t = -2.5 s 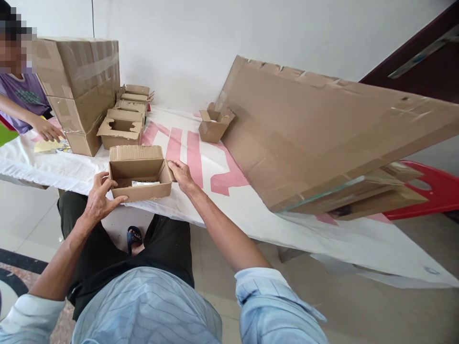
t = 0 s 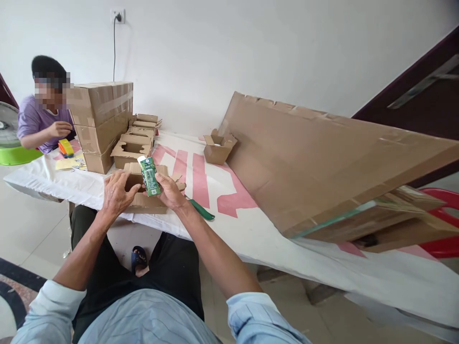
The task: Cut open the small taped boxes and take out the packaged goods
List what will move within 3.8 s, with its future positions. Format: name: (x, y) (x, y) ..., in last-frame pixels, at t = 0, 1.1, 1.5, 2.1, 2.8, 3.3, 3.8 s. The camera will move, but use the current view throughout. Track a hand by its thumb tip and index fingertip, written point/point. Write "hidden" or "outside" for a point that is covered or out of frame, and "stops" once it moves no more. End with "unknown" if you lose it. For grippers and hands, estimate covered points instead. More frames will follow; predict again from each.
green and white product packet: (150, 177) (146, 165) stops
left hand: (138, 185)/(134, 175) (147, 176)/(148, 160) (146, 176)/(146, 161) (147, 175)/(146, 160) stops
right hand: (153, 171)/(146, 177) (143, 166)/(141, 160) unknown

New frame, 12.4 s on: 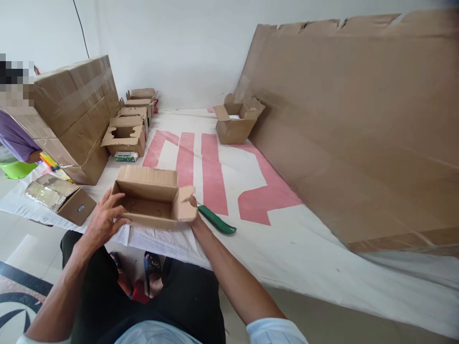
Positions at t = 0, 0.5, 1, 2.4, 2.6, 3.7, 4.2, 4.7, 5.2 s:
open small cardboard box: (149, 200) (121, 163) (121, 157) (119, 162) stops
small taped cardboard box: (61, 199) (61, 199) (61, 199) (61, 199) (61, 199) hidden (112, 205) (114, 203) (112, 201)
small blue and white sticker: (81, 207) (81, 207) (81, 207) (81, 207) (81, 207) hidden (138, 219) (135, 214) (132, 211)
left hand: (127, 218)/(126, 218) (113, 171)/(113, 165) (110, 165)/(114, 158) (134, 163)/(120, 151) (132, 166)/(117, 151) unknown

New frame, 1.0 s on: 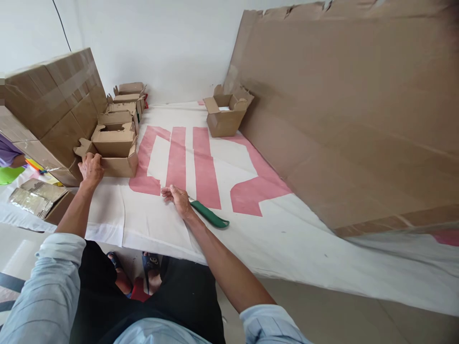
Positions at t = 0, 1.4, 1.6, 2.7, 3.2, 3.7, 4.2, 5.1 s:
small taped cardboard box: (42, 202) (42, 202) (42, 202) hidden (104, 208) (106, 206) stops
small blue and white sticker: (72, 212) (72, 212) (72, 212) hidden (133, 220) (129, 214) (126, 212) (130, 213)
left hand: (99, 166)/(104, 159) (125, 162)/(109, 151) (123, 166)/(107, 151) unknown
right hand: (171, 184)/(162, 192) (169, 183)/(162, 194) (169, 184)/(162, 193) (168, 189)/(163, 199) (166, 189)/(162, 198) (138, 209)/(137, 210) (122, 219)/(128, 213) (126, 216)/(130, 215)

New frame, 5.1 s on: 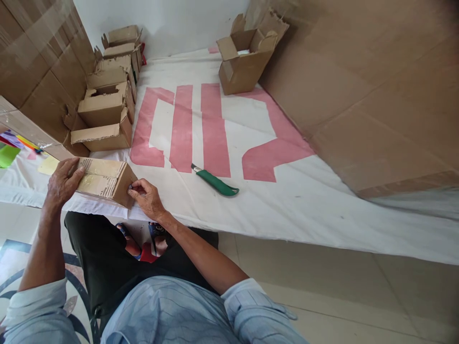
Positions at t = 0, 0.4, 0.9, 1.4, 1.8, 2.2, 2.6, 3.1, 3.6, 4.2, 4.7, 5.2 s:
small taped cardboard box: (103, 181) (122, 177) (163, 168) (161, 171) (161, 173) (161, 173) (161, 172) (162, 172) (162, 173) (170, 172) stops
small blue and white sticker: (131, 188) hidden hidden hidden hidden hidden hidden hidden hidden (117, 224) (126, 218) (127, 217)
left hand: (82, 168)/(80, 160) (96, 173)/(94, 164) (115, 189)/(113, 168) (131, 199)/(125, 183) (131, 202)/(125, 188) (129, 200)/(126, 191) (131, 202)/(127, 191) (132, 200)/(128, 191) (129, 196)/(127, 193) (113, 196)/(113, 189) (129, 220)/(132, 214) (130, 216)/(132, 218)
right hand: (127, 191)/(131, 189) (153, 174)/(150, 171) (190, 162)/(182, 158) (194, 163)/(188, 159) (195, 163)/(187, 159) (195, 163)/(187, 159) (195, 164)/(187, 159) (195, 164)/(188, 159) (196, 165)/(188, 159) (198, 165)/(190, 160) (202, 164)/(196, 161) (199, 166)/(193, 161)

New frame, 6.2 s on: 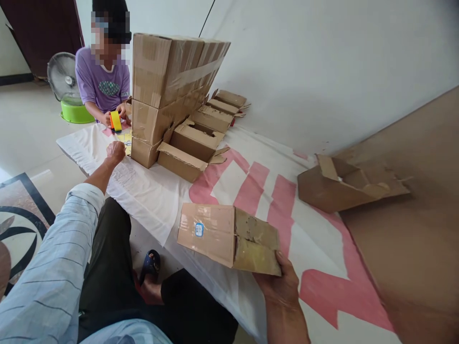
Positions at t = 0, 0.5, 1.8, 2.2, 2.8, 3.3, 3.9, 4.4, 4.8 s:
small taped cardboard box: (229, 238) (226, 241) (229, 229) (227, 228) (210, 225) (211, 225) (210, 222) (210, 219) (208, 215)
right hand: (272, 247)/(261, 237) (270, 245)/(257, 233) (277, 242)/(259, 228) (274, 241)/(257, 231) (254, 235)/(238, 218) (261, 237)/(241, 218) (257, 236)/(245, 220) (257, 235)/(247, 217) (272, 224)/(252, 208)

